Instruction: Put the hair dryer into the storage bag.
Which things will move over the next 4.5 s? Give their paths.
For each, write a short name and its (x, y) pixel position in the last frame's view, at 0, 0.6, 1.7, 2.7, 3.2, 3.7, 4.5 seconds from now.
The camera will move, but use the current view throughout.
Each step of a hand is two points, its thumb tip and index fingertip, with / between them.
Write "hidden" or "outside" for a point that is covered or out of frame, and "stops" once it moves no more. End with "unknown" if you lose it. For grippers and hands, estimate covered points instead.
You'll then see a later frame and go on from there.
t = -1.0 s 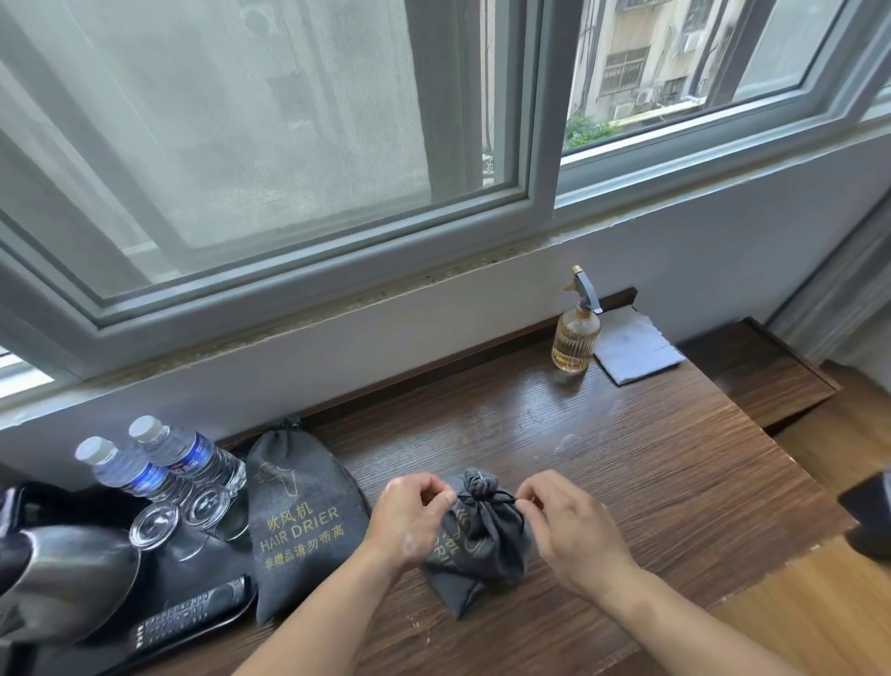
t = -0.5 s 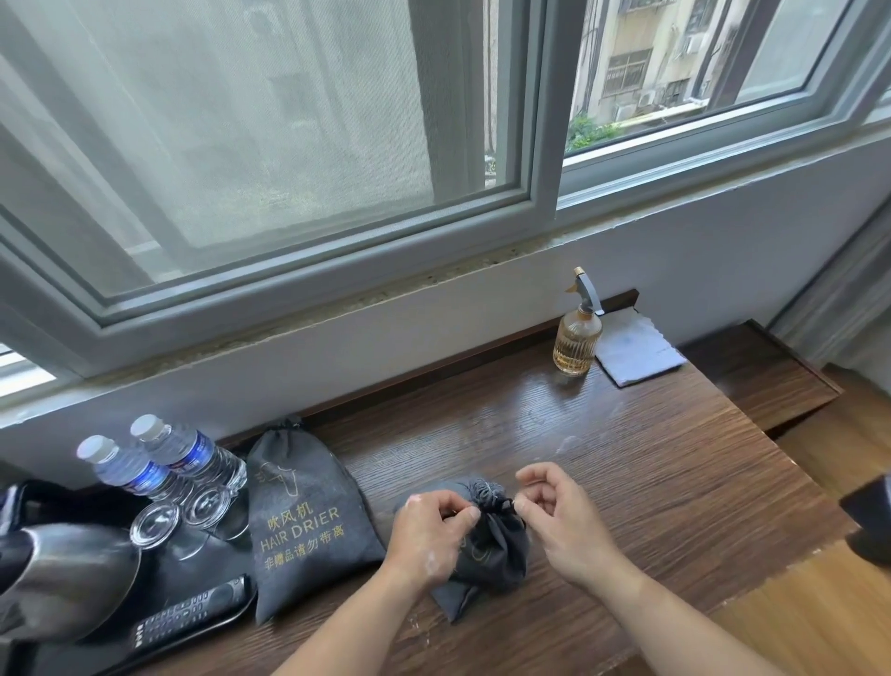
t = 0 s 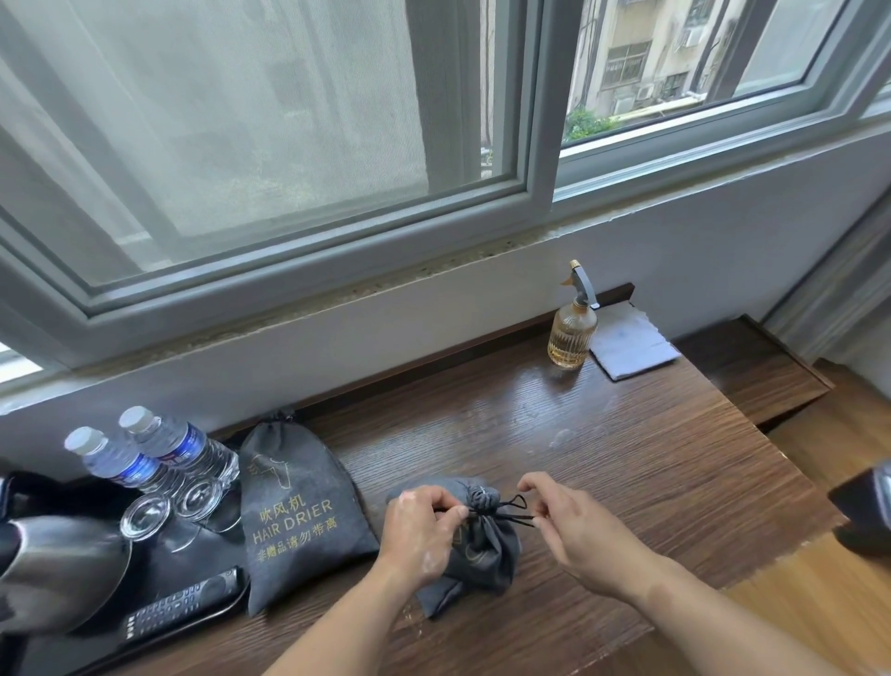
gray drawstring hair dryer bag: (471, 546) (479, 531) (483, 497) (475, 497) (424, 457) (402, 440) (409, 449)
left hand: (466, 504)/(463, 520) (460, 518)/(467, 509) (459, 539)/(446, 496) (474, 571)/(433, 498) (415, 508)/(382, 469) (385, 480)/(358, 450) (409, 578)/(391, 546)
right hand: (533, 514)/(519, 488) (517, 537)/(533, 507) (499, 436)/(505, 397) (512, 596)/(507, 482) (452, 523)/(447, 437) (429, 504)/(430, 429) (479, 482)/(476, 478)

